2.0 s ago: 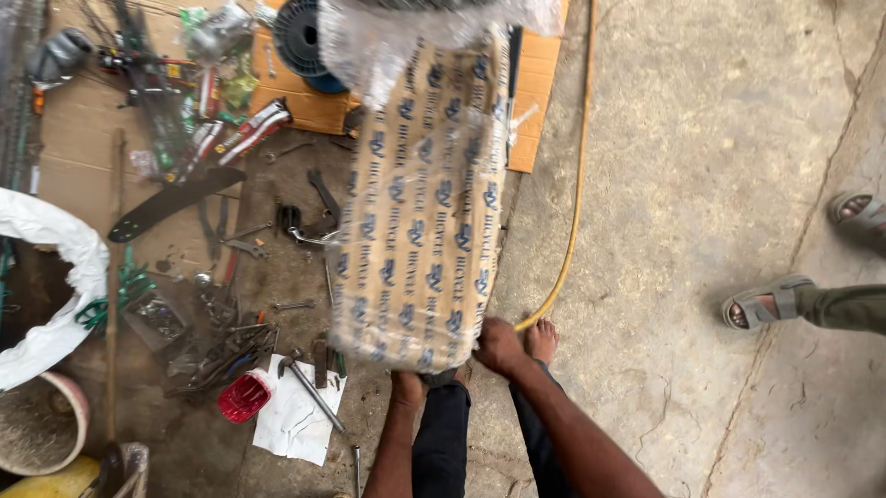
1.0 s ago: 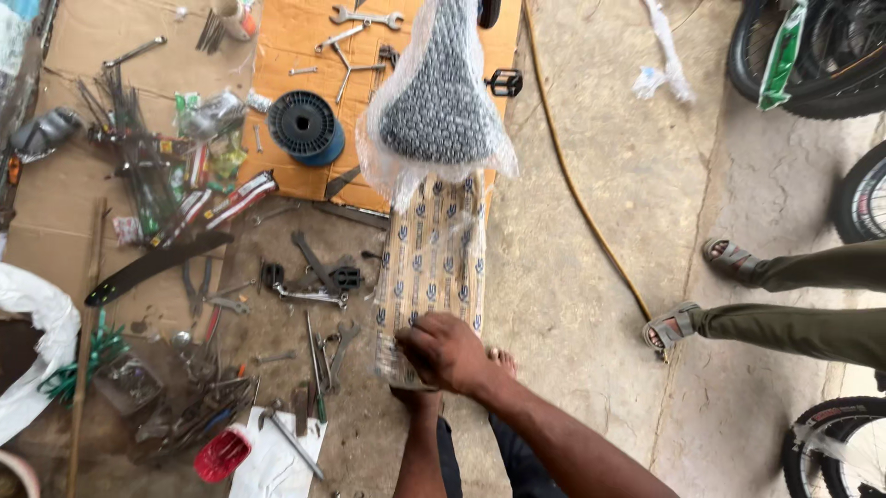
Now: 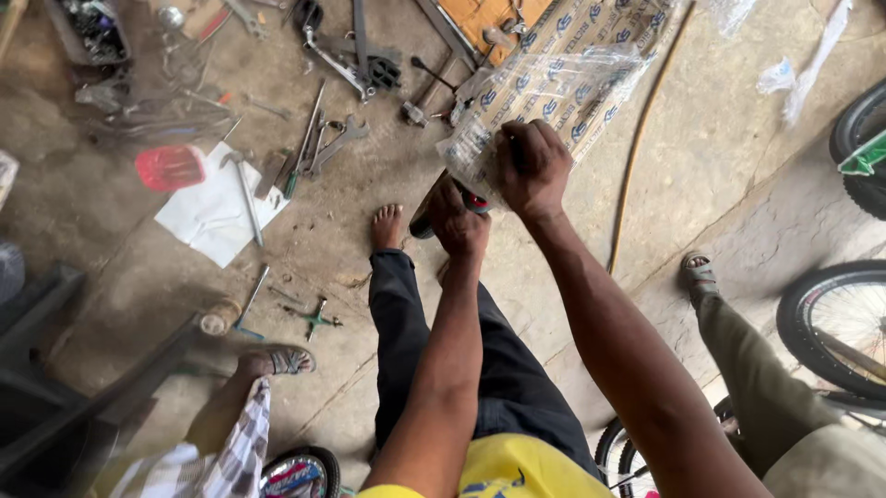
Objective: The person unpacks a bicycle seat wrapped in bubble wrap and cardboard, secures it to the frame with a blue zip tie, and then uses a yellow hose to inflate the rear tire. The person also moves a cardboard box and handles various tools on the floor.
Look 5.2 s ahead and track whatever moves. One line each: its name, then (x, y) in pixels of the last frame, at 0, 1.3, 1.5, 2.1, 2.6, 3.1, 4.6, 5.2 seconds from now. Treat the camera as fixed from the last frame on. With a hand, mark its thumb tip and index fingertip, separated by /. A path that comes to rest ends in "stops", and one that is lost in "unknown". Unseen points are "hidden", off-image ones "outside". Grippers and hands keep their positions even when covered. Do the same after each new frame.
pink bicycle with bubble-wrapped seat: (561, 83) outside outside outside outside outside outside outside
left hand: (475, 201)/(448, 178) (317, 59)/(307, 60) (330, 76)/(318, 62) outside unknown
right hand: (504, 136)/(509, 135) (507, 119)/(514, 124) (504, 128)/(511, 126) outside outside outside outside outside

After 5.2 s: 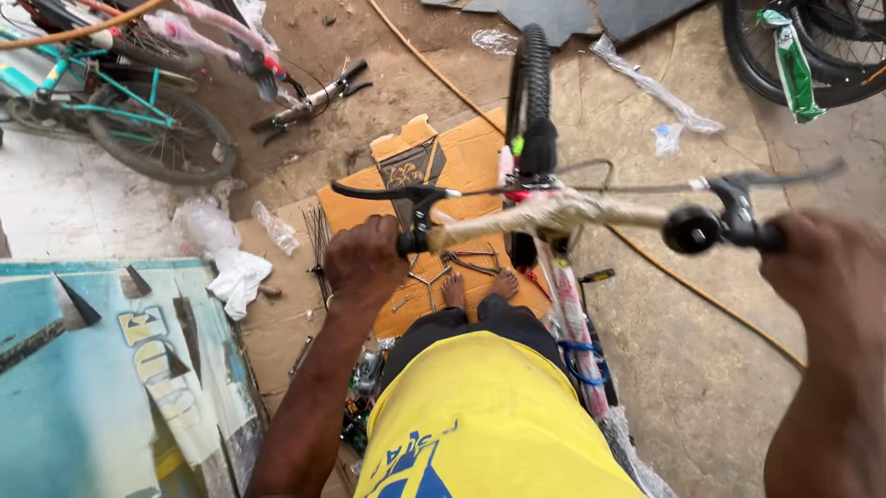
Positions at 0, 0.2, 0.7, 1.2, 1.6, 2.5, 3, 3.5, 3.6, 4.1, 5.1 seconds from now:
pink bicycle with bubble-wrapped seat: (574, 332) (620, 322) (702, 204) (759, 99) (750, 85) outside outside outside outside (815, 85) (815, 85)
left hand: (388, 244)/(387, 240) (455, 187)/(457, 183) outside outside outside outside outside outside outside (797, 4)/outside (473, 229)/(475, 245)
right hand: (778, 246)/(773, 239) (829, 288)/(815, 278) (863, 254)/outside (615, 322)/(603, 315) (698, 323)/(684, 302) (753, 232)/(754, 197) (876, 171)/(877, 143) (789, 180)/(789, 185) (750, 188)/(746, 192) (693, 227)/(688, 228) (443, 268)/(447, 268)

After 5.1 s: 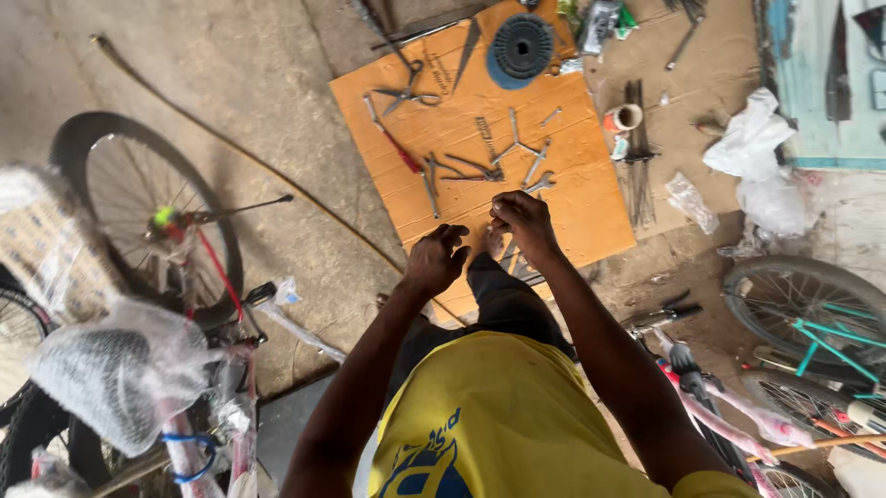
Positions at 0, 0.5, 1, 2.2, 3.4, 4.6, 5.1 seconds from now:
metal scissors: (404, 95) (404, 95) (404, 95) (429, 117) (521, 129) (712, 57) outside
tape roll with cardboard core: (623, 119) (623, 119) (623, 119) (623, 119) (569, 42) (550, 6) (550, 6)
left hand: (468, 251)/(466, 232) (545, 217)/(546, 207) (508, 126)/(503, 114) (513, 125)/(515, 130) (522, 111)/(523, 118) (617, 33)/(612, 37) outside
right hand: (502, 206)/(497, 204) (584, 170)/(579, 172) (539, 103)/(538, 106) (430, 112)/(431, 111) (590, 53)/(589, 51) (711, 65)/(717, 66) outside

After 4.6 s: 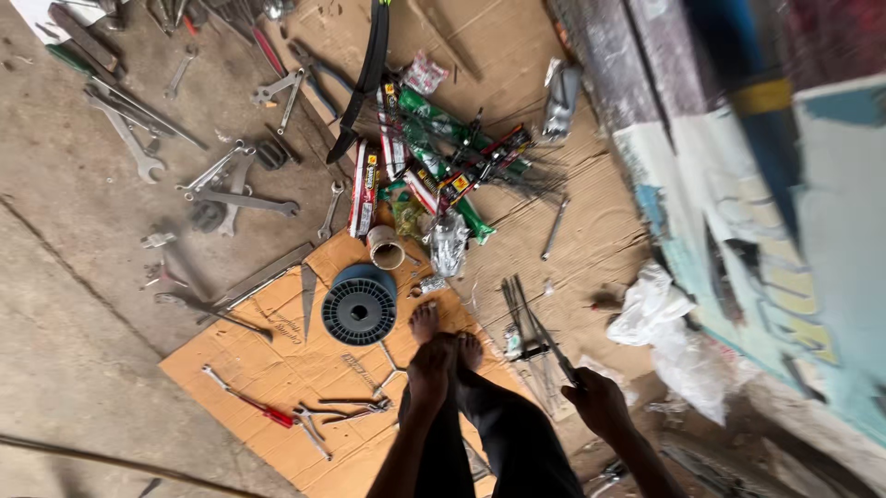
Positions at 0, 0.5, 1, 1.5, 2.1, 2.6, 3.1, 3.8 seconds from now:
metal scissors: (565, 364) (566, 259) (547, 229) (571, 225) (544, 258) (534, 309) (436, 311) (429, 307)
white-wrapped tire ring: hidden outside outside outside (404, 168) outside outside outside
left hand: (449, 343)/(445, 347) (383, 176)/(386, 184) outside outside (351, 176)/(350, 193) outside (431, 458)/(437, 449) (484, 417)/(491, 413)
right hand: (562, 386)/(572, 378) (555, 288)/(556, 283) (544, 250)/(553, 253) (557, 239)/(559, 244) (549, 281)/(557, 279) (551, 313)/(550, 304) (447, 304)/(437, 298) (440, 302)/(429, 298)

